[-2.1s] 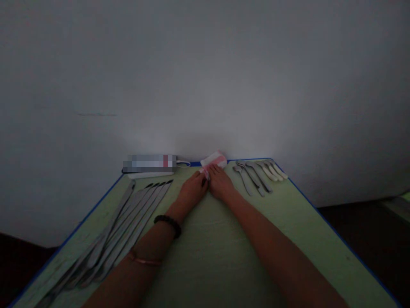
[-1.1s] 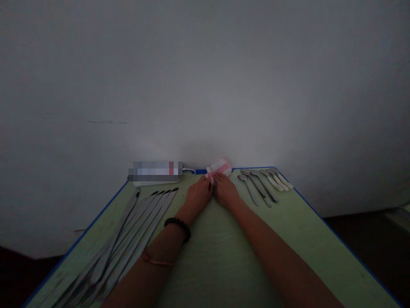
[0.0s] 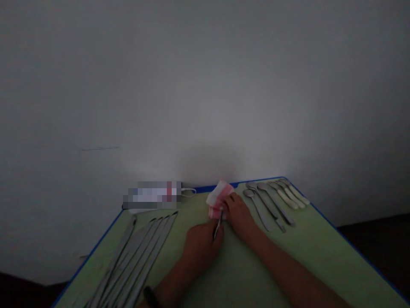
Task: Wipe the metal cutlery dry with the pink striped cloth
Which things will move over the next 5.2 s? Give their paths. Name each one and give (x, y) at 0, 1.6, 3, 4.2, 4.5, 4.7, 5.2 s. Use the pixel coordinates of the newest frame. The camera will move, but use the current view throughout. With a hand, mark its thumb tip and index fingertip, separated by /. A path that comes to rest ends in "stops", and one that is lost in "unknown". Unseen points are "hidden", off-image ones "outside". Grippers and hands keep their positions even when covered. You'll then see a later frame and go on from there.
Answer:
small metal spoon: (220, 222) (225, 206) (224, 211) (225, 211) (225, 211) (223, 217) (223, 219)
left hand: (220, 227)/(219, 233) (225, 224)/(222, 241) stops

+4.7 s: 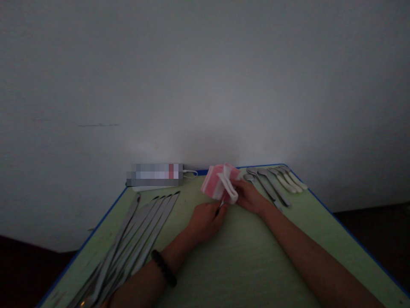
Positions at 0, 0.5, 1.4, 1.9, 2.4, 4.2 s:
pink and white striped cloth: (221, 183) (222, 185) (225, 183) (225, 182) (230, 177) (231, 178)
left hand: (226, 207)/(222, 218) (226, 207)/(222, 218) (223, 205)/(223, 205) (224, 206)/(223, 208) (227, 205)/(228, 205) (227, 212)/(221, 227)
right hand: (230, 183)/(227, 180) (230, 180)/(225, 180) (228, 183)/(225, 175) (229, 179)/(224, 177) (238, 175)/(231, 180) (237, 175)/(230, 176)

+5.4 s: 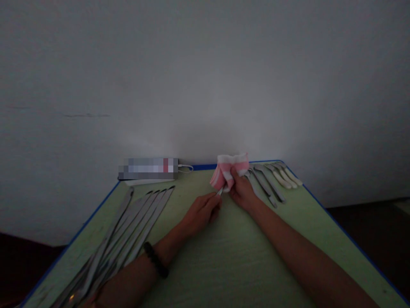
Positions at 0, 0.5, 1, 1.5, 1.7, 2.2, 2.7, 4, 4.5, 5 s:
pink and white striped cloth: (229, 170) (224, 177) (231, 170) (230, 169) (223, 172) (218, 177) (220, 175) (227, 174) (226, 180) (227, 173)
small metal spoon: (222, 190) (208, 188) (225, 191) (225, 191) (221, 189) (220, 180) (222, 191) (222, 193) (223, 200) (223, 196)
left hand: (221, 195)/(219, 212) (197, 181)/(209, 197) (223, 196)/(226, 209) (225, 201)/(226, 209) (223, 196)/(224, 205) (225, 196)/(223, 210) (227, 199)/(225, 212) (225, 200)/(227, 201) (224, 205)/(226, 209) (225, 202)/(228, 199)
right hand: (233, 167)/(230, 170) (226, 179)/(227, 172) (233, 169)/(231, 170) (231, 169)/(230, 170) (228, 171)/(225, 174) (221, 180)/(216, 185) (228, 169)/(223, 174) (231, 170)/(230, 170) (227, 178)/(229, 170) (231, 170)/(229, 173)

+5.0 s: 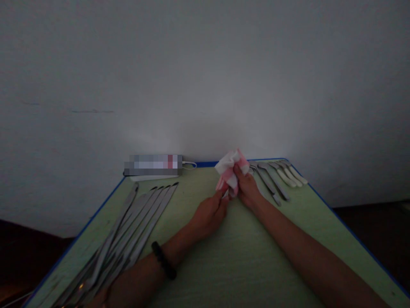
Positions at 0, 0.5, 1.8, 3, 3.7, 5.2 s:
pink and white striped cloth: (231, 170) (229, 174) hidden (242, 173) (240, 174) (229, 176)
small metal spoon: (226, 192) (220, 174) (229, 178) (228, 174) (226, 177) (222, 181)
left hand: (229, 199)/(231, 195) (221, 187)/(222, 194) (222, 189)/(226, 196) (219, 186)/(222, 187) (216, 186)/(219, 189) (216, 187)/(219, 191)

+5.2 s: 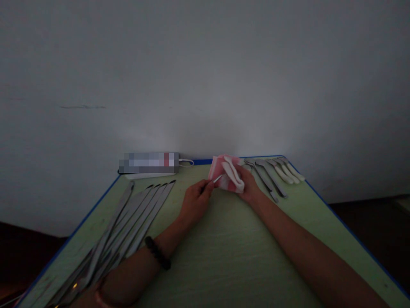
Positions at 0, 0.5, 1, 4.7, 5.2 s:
left hand: (213, 184)/(216, 188) (212, 183)/(216, 189) (214, 184)/(218, 187) (217, 188)/(220, 196) (219, 190)/(220, 197)
right hand: (232, 166)/(229, 165) (233, 158)/(228, 159) (245, 158)/(229, 167) unknown

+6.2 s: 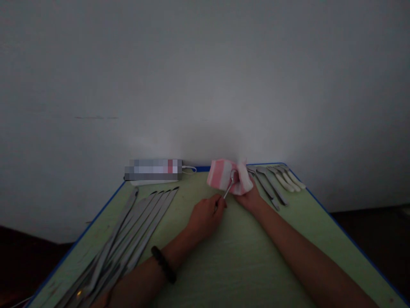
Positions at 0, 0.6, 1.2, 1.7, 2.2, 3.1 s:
small metal spoon: (229, 187) (228, 192) (228, 184) (225, 178) (227, 178) (231, 179)
left hand: (223, 200)/(226, 208) (223, 201)/(226, 210) (219, 197)/(223, 198) (217, 193)/(218, 191) (228, 203)/(235, 194) (228, 203)/(235, 196)

